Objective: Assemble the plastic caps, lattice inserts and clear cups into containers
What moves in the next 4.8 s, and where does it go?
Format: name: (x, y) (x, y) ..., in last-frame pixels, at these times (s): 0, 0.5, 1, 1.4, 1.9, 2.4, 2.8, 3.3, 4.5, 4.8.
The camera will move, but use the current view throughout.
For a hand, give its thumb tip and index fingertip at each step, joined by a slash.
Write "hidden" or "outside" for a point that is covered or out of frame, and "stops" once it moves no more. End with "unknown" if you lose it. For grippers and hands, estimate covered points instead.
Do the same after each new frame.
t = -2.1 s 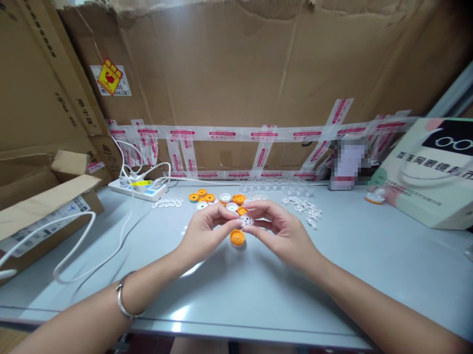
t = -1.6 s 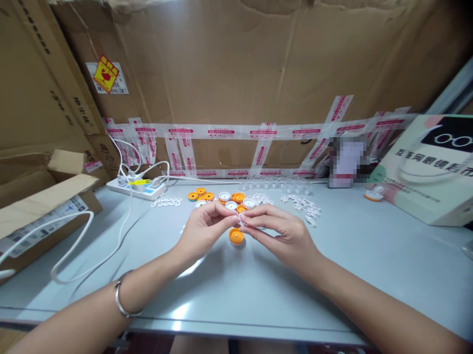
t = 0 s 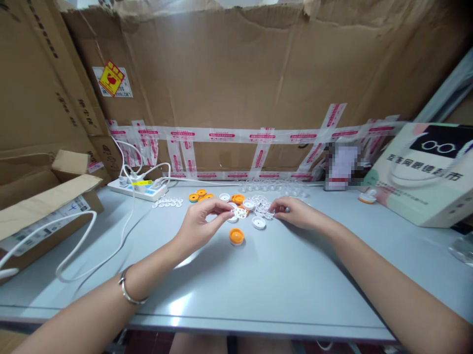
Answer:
white lattice insert: (239, 211) (239, 213) (241, 220) (242, 215) (242, 217) (244, 219) (244, 216) (237, 223) (236, 232) (235, 232)
small white lattice piece: hidden (270, 209) (248, 207) (244, 213) (244, 216) (246, 219) (246, 215) hidden hidden hidden
left hand: (233, 214)/(233, 212) (234, 215)/(234, 214) (238, 220)/(238, 220) (238, 218)/(235, 218) (240, 218)/(236, 218) (238, 222)/(239, 224) (237, 222)/(237, 226) (241, 250)/(234, 230) (239, 244)/(235, 236) (242, 246)/(237, 237)
right hand: (274, 215)/(270, 214) (270, 209)/(277, 210) (251, 212)/(245, 203) (245, 218)/(238, 207) (247, 223)/(239, 213) (242, 227)/(241, 217) (241, 224)/(243, 213) (238, 228)/(233, 220) (236, 235)/(230, 232) (235, 235)/(231, 233)

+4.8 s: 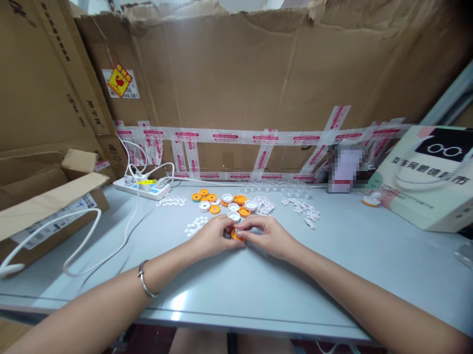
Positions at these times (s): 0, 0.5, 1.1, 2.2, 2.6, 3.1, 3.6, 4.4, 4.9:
white lattice insert: (239, 231) (239, 229) (240, 230) (240, 229) (245, 215) (250, 217) (251, 217) (246, 211) (244, 210)
orange plastic cap: (236, 235) (238, 236) (239, 236) (237, 236) (244, 223) (249, 225) (250, 226) (244, 218) (242, 217)
clear plastic cup: hidden hidden (311, 189) (239, 226) (245, 212) (251, 213) (251, 214) (246, 208) (244, 208)
left hand: (245, 245)/(240, 236) (242, 243)/(238, 238) (243, 247)/(238, 232) (243, 244)/(238, 233) (249, 231)/(248, 220) (251, 230)/(258, 227) (252, 231)/(259, 226) (252, 223)/(250, 217) (252, 224)/(245, 216)
right hand: (239, 234)/(234, 232) (300, 177)/(299, 174) (306, 188)/(314, 184) (240, 235)/(236, 225) (248, 213)/(245, 207) (253, 214)/(255, 209) (255, 216)/(254, 210) (253, 205)/(254, 206) (248, 212)/(245, 204)

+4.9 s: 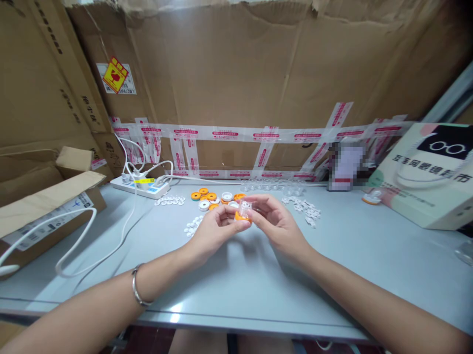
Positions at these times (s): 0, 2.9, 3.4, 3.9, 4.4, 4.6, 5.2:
orange plastic cap: (242, 217) hidden (390, 208) stops
clear plastic cup: (245, 207) hidden (395, 202) stops
small white ring: hidden (180, 196) (244, 233) (244, 232) (244, 232) (244, 232) hidden
white plastic cap: (204, 205) (204, 205) (204, 205) (205, 203) (206, 202) (206, 202) (246, 232)
left hand: (253, 223)/(246, 215) (181, 198)/(183, 201) (248, 234)/(251, 239) (236, 210)/(238, 209) (210, 207)/(205, 205) (210, 204)/(206, 201) (248, 240)/(250, 231)
right hand: (248, 211)/(245, 203) (379, 180)/(436, 165) (301, 177)/(318, 161) (293, 180)/(303, 164) (291, 179)/(288, 178) (291, 179)/(288, 178) (287, 181)/(284, 180)

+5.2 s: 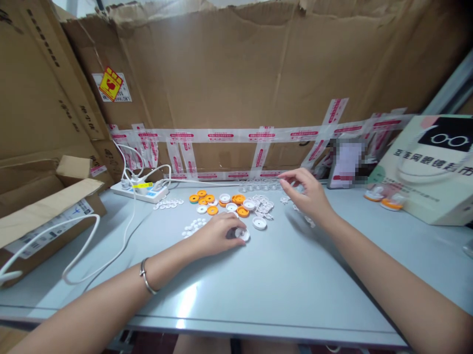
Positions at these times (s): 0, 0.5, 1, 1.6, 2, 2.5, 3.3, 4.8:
small white gear: hidden hidden hidden hidden (170, 214) (179, 204) (234, 234) (235, 236)
left hand: (244, 243)/(246, 233) (238, 245)/(240, 236) (231, 229)/(231, 218) (161, 221)/(165, 222) (166, 224)/(168, 224) (176, 210)/(178, 212) (234, 233)/(234, 235) (220, 248)/(237, 240)
right hand: (282, 182)/(279, 180) (279, 184)/(276, 183) (278, 185)/(276, 184) (275, 188)/(273, 191) (274, 189)/(273, 191) (274, 189)/(273, 191) (239, 244)/(235, 236) (244, 239)/(237, 240)

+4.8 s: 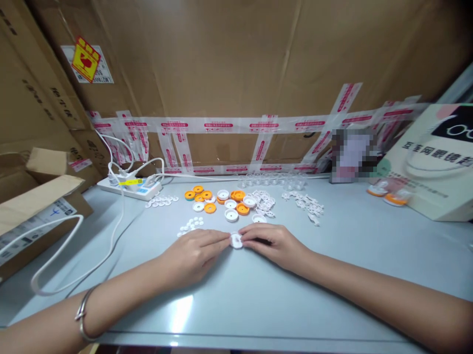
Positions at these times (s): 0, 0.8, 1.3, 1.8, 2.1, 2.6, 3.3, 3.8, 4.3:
tiny white disc: hidden hidden hidden hidden hidden hidden (191, 232) (228, 241) (235, 236)
left hand: (219, 253)/(237, 243) (224, 248)/(243, 236) (222, 248)/(240, 240) (221, 251)/(241, 241) (224, 252)/(240, 242) (189, 219)/(193, 221) (190, 232)/(192, 235) (224, 239)/(228, 244) (234, 236)/(234, 240)
right hand: (245, 242)/(237, 243) (244, 242)/(235, 241) (244, 243)/(234, 243) (244, 243)/(235, 244) (244, 242)/(234, 243) (243, 246)/(236, 237) (243, 247)/(232, 229) stops

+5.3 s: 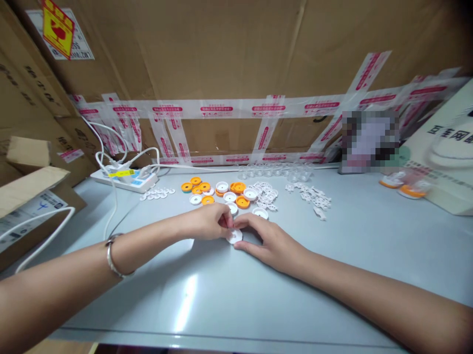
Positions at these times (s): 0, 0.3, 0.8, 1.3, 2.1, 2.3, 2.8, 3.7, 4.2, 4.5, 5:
tiny white disc: hidden hidden (194, 233) (201, 228) (231, 235) (230, 234) (230, 234) (230, 234) hidden hidden hidden
left hand: (233, 235)/(229, 228) (201, 222)/(202, 224) (190, 234)/(194, 236) (197, 228)/(200, 233) (223, 244)/(234, 237) (224, 243)/(233, 238) (222, 241)/(234, 238) (221, 241)/(234, 238) (224, 216)/(230, 212) (243, 207)/(245, 207) (241, 204)/(244, 208)
right hand: (237, 244)/(231, 229) (237, 244)/(232, 228) (236, 247)/(232, 228) (248, 231)/(243, 224) (246, 233)/(238, 236) (245, 234)/(236, 236) (246, 236)/(235, 237) (247, 237)/(235, 240) (265, 206)/(259, 208) (270, 205)/(264, 205) (272, 204)/(266, 205)

